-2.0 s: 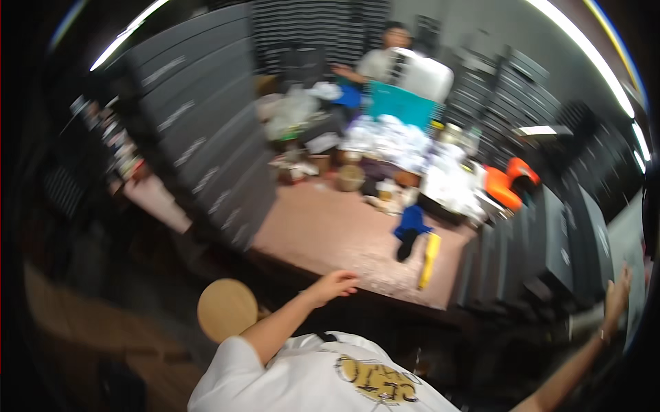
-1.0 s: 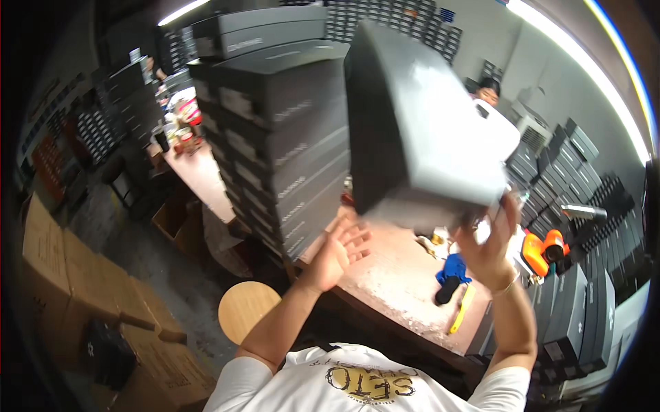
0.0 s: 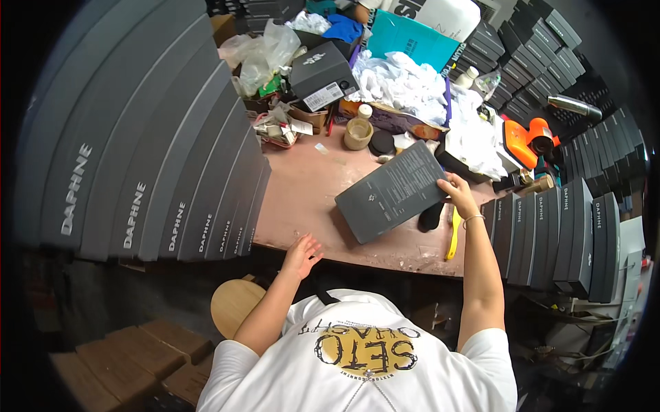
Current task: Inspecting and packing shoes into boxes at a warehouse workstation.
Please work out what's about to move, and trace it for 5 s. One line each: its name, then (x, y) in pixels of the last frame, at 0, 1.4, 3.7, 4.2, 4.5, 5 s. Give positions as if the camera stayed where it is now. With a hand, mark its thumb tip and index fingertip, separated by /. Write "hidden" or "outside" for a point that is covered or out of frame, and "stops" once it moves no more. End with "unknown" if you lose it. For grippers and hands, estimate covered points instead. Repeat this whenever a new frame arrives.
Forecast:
gray shoebox base: (391, 192) (363, 223) (384, 212) stops
gray shoebox lid: (395, 202) (365, 216) (290, 225) stops
black studded heeled sandal: hidden hidden (406, 229) (351, 217) (359, 232) (352, 233)
white translucent shoe bag: hidden hidden (312, 220) (307, 184) stops
crumpled tissue paper wad: hidden hidden hidden (347, 215) (356, 232) (390, 212)
left hand: (308, 233)/(311, 233) (327, 180)/(331, 187) (275, 213)/(274, 212) (353, 222)/(347, 205) (353, 247)/(357, 218) (344, 224)/(361, 232)
right hand: (440, 180)/(440, 177) (380, 294)/(384, 287) (423, 255)/(436, 243) (371, 266)/(377, 253) (365, 239)/(367, 232) (389, 224)/(393, 217)

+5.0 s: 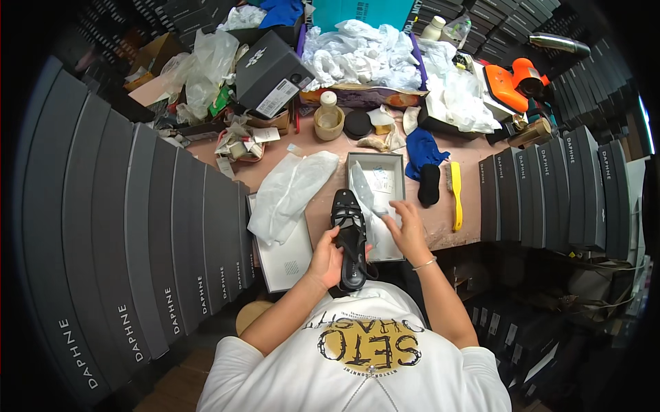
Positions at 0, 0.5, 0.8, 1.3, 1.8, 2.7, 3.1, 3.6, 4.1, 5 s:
black studded heeled sandal: (350, 237) (347, 239) (346, 241) (343, 242) (347, 239) (346, 249) (334, 238) (330, 236) (329, 236) (336, 234)
white toe insert card: hidden (342, 220) (340, 222) (382, 220) (393, 207) stops
white toe insert card: hidden hidden hidden hidden (349, 223) (368, 229) (377, 231) (383, 182) stops
left hand: (338, 230)/(358, 232) (326, 229)/(353, 223) (330, 229)/(355, 226) (319, 210)/(349, 217) (319, 210)/(351, 215) (321, 227)/(346, 222) (304, 220)/(332, 218) (304, 214)/(333, 215) (310, 220)/(331, 214) (321, 185)/(323, 189)
right hand: (386, 219)/(389, 209) (352, 235)/(350, 229) (346, 232)/(349, 229) (396, 225)/(388, 224) (341, 248)/(346, 243) (350, 233)/(349, 234) (368, 229)/(370, 223) (334, 243)/(328, 235) (322, 227)/(325, 227) (315, 234)/(321, 221)

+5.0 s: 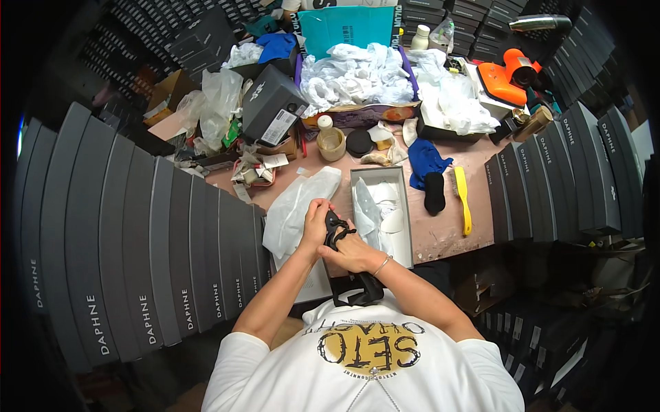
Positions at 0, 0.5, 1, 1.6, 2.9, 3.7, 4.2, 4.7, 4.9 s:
black studded heeled sandal: (342, 246) (343, 248) (346, 254) (355, 245) (355, 249) (349, 259) (356, 247) (359, 252) (365, 254)
white toe insert card: (391, 215) (391, 215) (391, 215) (391, 215) (391, 215) (386, 199) (361, 249) (354, 239) (357, 238)
white toe insert card: (385, 195) (385, 195) (384, 197) (360, 253) (351, 236) (342, 241) hidden hidden hidden
left hand: (325, 202)/(328, 205) (318, 217)/(337, 221) (340, 241)/(344, 234) (348, 248)/(346, 228) (352, 249)/(349, 232) (341, 251)/(357, 251) (354, 244)/(343, 229) (358, 249)/(355, 233) (362, 251)/(354, 235)
right hand: (320, 246)/(329, 235) (323, 259)/(334, 239) (388, 215)/(390, 211) (370, 249)/(372, 244) (361, 247)/(360, 241) (384, 194)/(383, 188) (368, 247)/(362, 232) (365, 243)/(357, 211) (363, 237)/(355, 207)

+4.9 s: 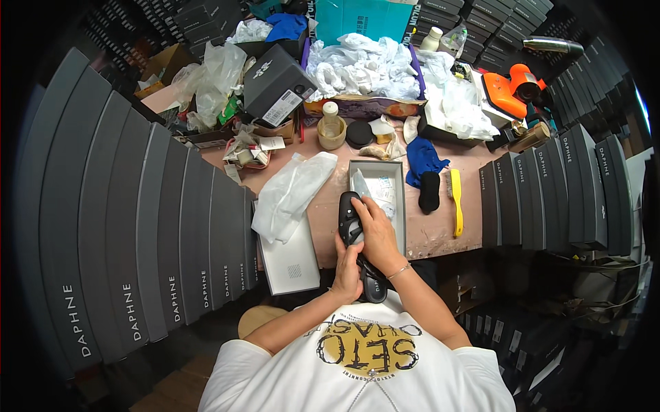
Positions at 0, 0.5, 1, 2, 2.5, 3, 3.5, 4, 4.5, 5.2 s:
black studded heeled sandal: (360, 245) (365, 244) (360, 244) (355, 240) (358, 240) (367, 237) (370, 240) (374, 239) (335, 226) (325, 231)
crumpled tissue paper wad: (388, 211) (388, 211) (388, 211) (356, 238) (358, 237) (367, 234) (371, 232) (374, 228) hidden hidden
white toe insert card: (355, 229) (361, 226) (356, 224) (352, 221) (356, 222) (366, 218) (369, 221) (375, 221) hidden hidden
left hand: (358, 243)/(350, 226) (359, 242)/(357, 230) (354, 240)/(355, 231) (350, 236)/(351, 226) (354, 237)/(356, 226) (361, 238)/(358, 222) (365, 241)/(364, 224) (371, 255)/(371, 233) (330, 220)/(345, 215) (328, 226)/(354, 218)
right hand: (359, 228)/(355, 197) (360, 232)/(358, 199) (363, 228)/(360, 196) (362, 246)/(362, 234) (366, 241)/(368, 236) (374, 243)/(374, 237) (375, 239)/(382, 211) (383, 233)/(390, 203) (367, 230)/(372, 198) (347, 280)/(341, 275)

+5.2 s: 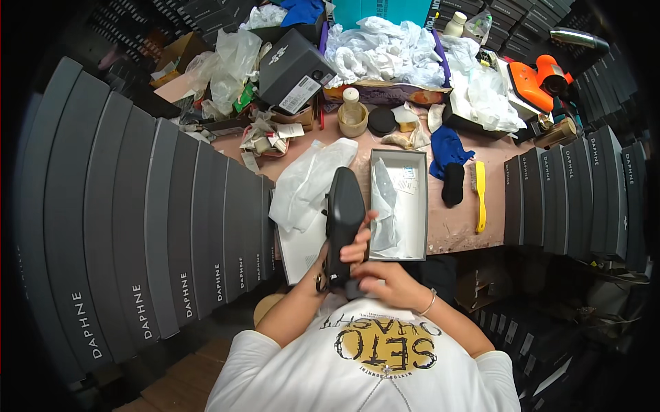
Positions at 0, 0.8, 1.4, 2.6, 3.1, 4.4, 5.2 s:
black studded heeled sandal: (344, 227) (329, 223) (336, 199) (310, 191) (309, 203) (297, 208) (303, 216)
black studded heeled sandal: hidden hidden hidden hidden hidden (385, 206) (366, 230)
white translucent shoe bag: (385, 207) (383, 203) (385, 201) (385, 201) (385, 201) (385, 201) (365, 229)
black oval sponge: (453, 184) (453, 184) (454, 182) (354, 225) (387, 201) (453, 200) (453, 200)
left hand: (348, 221)/(376, 214) (320, 206)/(333, 208) (333, 194)/(339, 204) (311, 179)/(317, 186) (304, 184)/(312, 194) (307, 230)/(288, 215) (313, 207)/(330, 202)
right hand: (365, 279)/(359, 272) (382, 232)/(390, 218) (451, 187)/(462, 176) (366, 243)/(356, 224) (394, 204)/(390, 187) (425, 200)/(434, 187) (347, 270)/(344, 262)

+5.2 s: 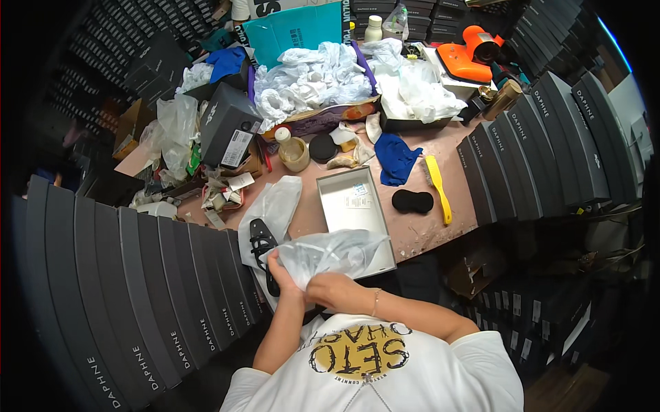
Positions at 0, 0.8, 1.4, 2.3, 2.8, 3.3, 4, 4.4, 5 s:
black studded heeled sandal: (328, 257) (373, 254) (335, 245) (317, 259) (324, 268) (320, 261) (315, 263) (322, 266) (307, 263)
white translucent shoe bag: (328, 256) (298, 256) (357, 222) stops
crumpled tissue paper wad: hidden (358, 248) (337, 231) (349, 215) (355, 196) stops
white toe insert card: hidden hidden hidden (312, 246) hidden hidden hidden hidden (343, 218)
left hand: (276, 249)/(291, 239) (253, 249)/(254, 241) (311, 233)/(346, 233) (296, 255)/(322, 250) (305, 258)/(327, 254) (304, 244)/(325, 243) (292, 252)/(318, 249) (300, 257)/(323, 252) (283, 259)/(313, 253)
right hand: (318, 299)/(313, 292) (415, 262)/(403, 248) (386, 300)/(378, 281) (350, 243)/(350, 237) (316, 258)/(317, 254) (313, 242)/(316, 239) (314, 261)/(316, 257) (320, 260)/(320, 256) (345, 241)/(341, 229)

